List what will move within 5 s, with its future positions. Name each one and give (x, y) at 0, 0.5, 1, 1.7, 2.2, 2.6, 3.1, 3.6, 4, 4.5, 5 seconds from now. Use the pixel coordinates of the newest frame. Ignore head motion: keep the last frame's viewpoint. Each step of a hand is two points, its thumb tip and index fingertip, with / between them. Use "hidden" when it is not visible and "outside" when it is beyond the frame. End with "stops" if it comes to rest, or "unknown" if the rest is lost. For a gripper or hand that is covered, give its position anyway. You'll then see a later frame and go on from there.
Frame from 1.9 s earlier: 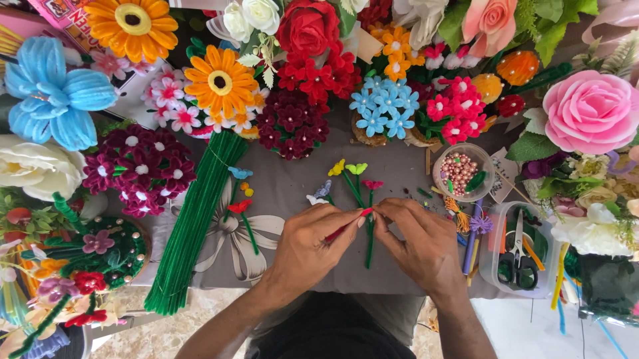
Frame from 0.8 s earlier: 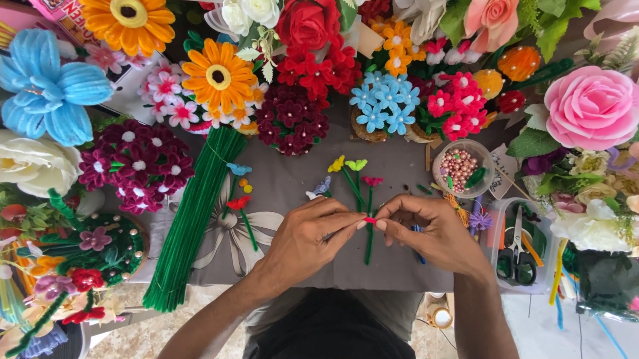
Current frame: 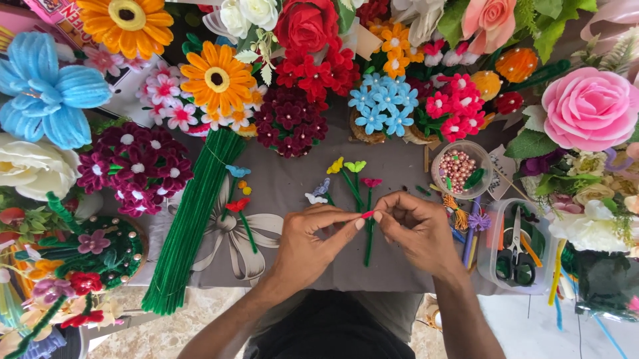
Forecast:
left hand: (359, 222)/(365, 218) (357, 220)/(363, 218) (356, 219)/(364, 220) (354, 220)/(362, 218) (354, 218)/(357, 212) (353, 217)/(353, 213) (354, 224)/(356, 220) (356, 212)/(357, 207) (356, 222)/(357, 220) (359, 216)/(360, 211) (360, 224)/(361, 220)
right hand: (375, 215)/(374, 217) (381, 216)/(376, 209) (373, 218)/(370, 218) (371, 217)/(363, 213) (367, 209)/(364, 213) (376, 208)/(368, 205) (370, 219)/(363, 220) (375, 201)/(365, 198) (369, 218)/(361, 211) (371, 208)/(364, 209) (372, 220)/(364, 207)

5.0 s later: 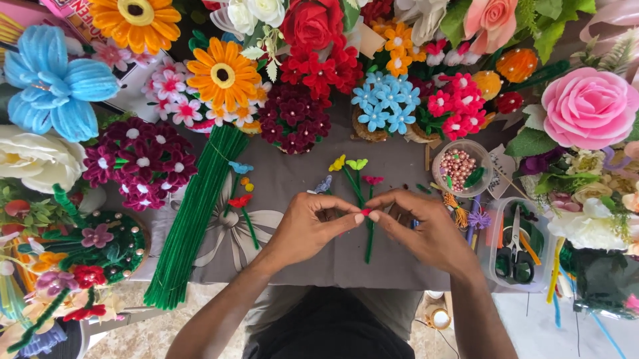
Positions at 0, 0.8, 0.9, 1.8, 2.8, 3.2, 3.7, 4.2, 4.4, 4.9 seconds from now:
short pink pipe cleaner piece: (365, 212) (365, 209) (365, 206) (373, 218) (375, 218) (384, 216) (393, 206) (397, 211) (401, 215) (403, 221)
blue-handled wire cutters: (441, 217) (441, 217) (441, 217) (441, 217) (441, 217) (438, 220) (439, 234) (430, 240) (434, 244) (433, 249)
left hand: (361, 220)/(362, 216) (363, 216)/(361, 211) (363, 214)/(361, 209) (370, 224)/(370, 219) (373, 223)/(374, 225) (380, 222)/(382, 221) (390, 212)/(390, 211) (392, 216)/(391, 220) (397, 218)/(396, 223) (401, 223)/(402, 227)
right hand: (374, 215)/(366, 202) (374, 208)/(369, 206) (388, 207)/(381, 194) (381, 217)/(377, 219) (414, 242)/(451, 212) (416, 245)/(451, 226) (423, 256)/(412, 234) (424, 256)/(413, 243) (423, 254)/(416, 250) (422, 255)/(424, 265)

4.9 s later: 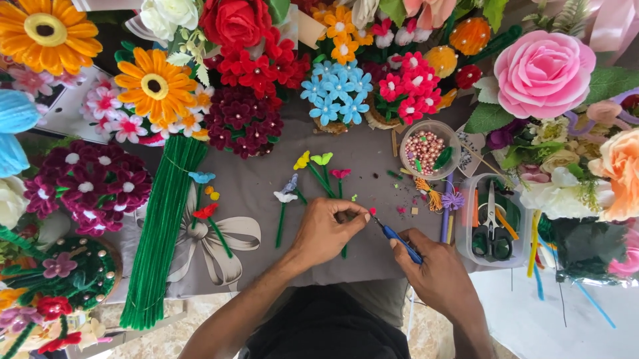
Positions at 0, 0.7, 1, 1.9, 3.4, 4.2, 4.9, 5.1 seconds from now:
short pink pipe cleaner piece: (371, 211) hidden hidden (433, 250) hidden (277, 240) (259, 250) (254, 252)
blue-handled wire cutters: (396, 238) (389, 230) (382, 230) (390, 226) stops
left hand: (368, 214)/(371, 218) (359, 213)/(358, 214) (358, 215)/(359, 217) (433, 246)/(432, 245) (363, 240)/(365, 240) (278, 241)/(281, 244) (260, 251)/(265, 249) (258, 251)/(262, 248)
right hand: (393, 244)/(398, 254) (384, 246)/(401, 215) (374, 245)/(395, 215) (431, 261)/(432, 253) (365, 248)/(359, 231) (283, 249)/(281, 236) (260, 262)/(257, 249) (254, 262)/(251, 252)

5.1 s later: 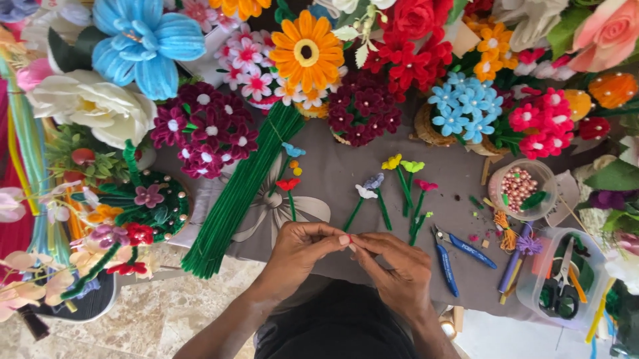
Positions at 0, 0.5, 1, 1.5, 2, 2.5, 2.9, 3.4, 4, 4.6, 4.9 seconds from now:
short pink pipe cleaner piece: (348, 240) (348, 240) (307, 219) (312, 213) (326, 201) hidden hidden hidden hidden (315, 164) (315, 164)
small white flower with green stem: (365, 192) (365, 192) (365, 192) (360, 199) (331, 205) (323, 176) stops
small lavender flower with green stem: (373, 182) (373, 182) (373, 182) (373, 182) (373, 182) (373, 182) (373, 182) (370, 186) (376, 195) (383, 213) (390, 220)
left hand: (349, 240)/(353, 238) (347, 239)/(349, 244) (304, 222)/(305, 222) (309, 217)/(312, 217) (324, 205)/(327, 201) (312, 165)/(310, 165) (317, 164)/(315, 166) (315, 166)/(311, 171) (322, 166)/(319, 169) (388, 217)/(392, 210) (399, 226)/(401, 224)
right hand: (351, 250)/(351, 240) (349, 250)/(348, 240) (359, 220)/(363, 219) (350, 216)/(357, 224) (334, 224)/(336, 220) (321, 194)/(326, 197) (365, 199)/(376, 196) (375, 203)/(379, 203) (379, 211)/(380, 208) (388, 220)/(389, 217) (398, 234)/(404, 217)

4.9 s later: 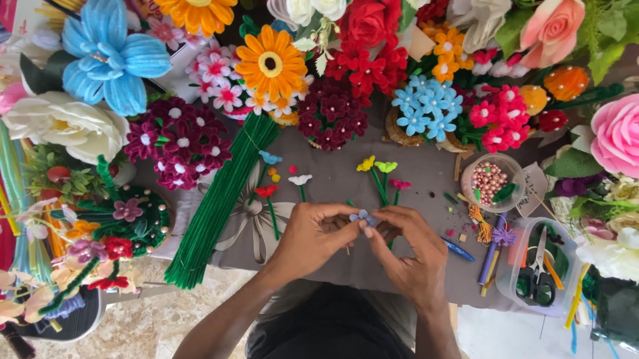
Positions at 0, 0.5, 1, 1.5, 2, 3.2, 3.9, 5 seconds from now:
small lavender flower with green stem: (362, 218) (369, 237) (368, 241) (360, 226) (363, 221) (367, 205) (355, 186) (409, 214)
small magenta flower with green stem: (399, 184) (399, 184) (399, 184) (399, 184) (399, 184) (382, 204) (360, 180) (413, 212)
left hand: (367, 223)/(371, 221) (374, 239)/(376, 233) (374, 245)/(379, 241) (369, 239)/(371, 229) (368, 228)/(374, 222) (389, 218)/(383, 223) (378, 197)/(375, 197) (426, 230)/(426, 229)
right hand: (366, 231)/(373, 215) (398, 227)/(398, 223) (367, 243)/(366, 238) (364, 240)/(366, 244) (363, 238)/(366, 247) (392, 220)/(395, 214) (409, 247)/(409, 244) (562, 312)/(565, 308)

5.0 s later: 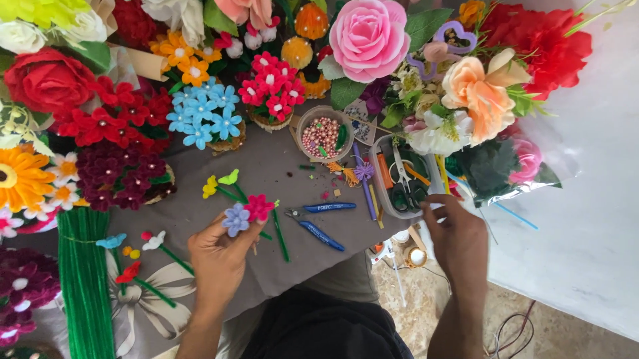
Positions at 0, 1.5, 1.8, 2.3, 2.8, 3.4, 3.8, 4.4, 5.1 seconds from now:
small lavender flower with green stem: (236, 219) (234, 224) (241, 224) (246, 219) (245, 220) (233, 224) (217, 223) stops
small magenta flower with green stem: (259, 207) (255, 210) (260, 207) (262, 201) (262, 202) (251, 204) (240, 209) (239, 216) (239, 214)
pale yellow glue stick: (375, 204) (356, 211) (283, 242) (264, 233) (262, 237) (258, 240) (320, 209) (346, 206) (348, 207)
left hand: (262, 222)/(261, 221) (256, 224)/(252, 222) (254, 220)/(255, 221) (253, 215)/(250, 204) (252, 216)/(251, 204) (241, 221)/(244, 213) (243, 223)/(237, 225) (242, 227)/(244, 232) (242, 225)/(245, 229)
right hand: (422, 209)/(424, 203) (358, 244)/(362, 233) (296, 264)/(297, 255) (282, 254)/(277, 242) (280, 258)/(274, 246) (279, 258)/(273, 249) (332, 234)/(332, 224) (355, 232)/(357, 218) (350, 234)/(355, 223)

